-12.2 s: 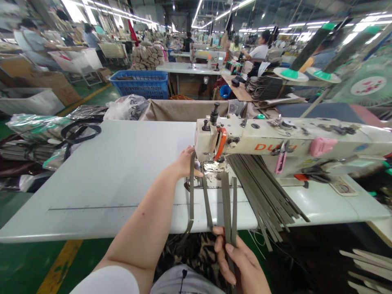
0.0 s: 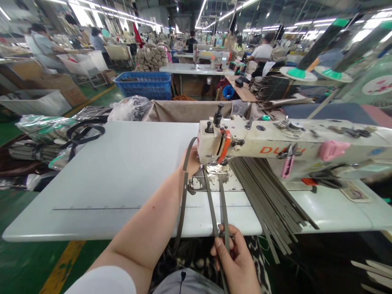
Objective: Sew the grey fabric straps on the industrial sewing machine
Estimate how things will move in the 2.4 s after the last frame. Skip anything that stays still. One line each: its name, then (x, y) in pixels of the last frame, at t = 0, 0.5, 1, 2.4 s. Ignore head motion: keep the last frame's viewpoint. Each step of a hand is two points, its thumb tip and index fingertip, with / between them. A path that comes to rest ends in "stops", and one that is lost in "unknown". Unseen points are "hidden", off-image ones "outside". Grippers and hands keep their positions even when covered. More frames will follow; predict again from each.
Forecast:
right hand: (216, 234)/(219, 229) (216, 232)/(219, 229) (219, 234)/(219, 233) (224, 235)/(223, 224)

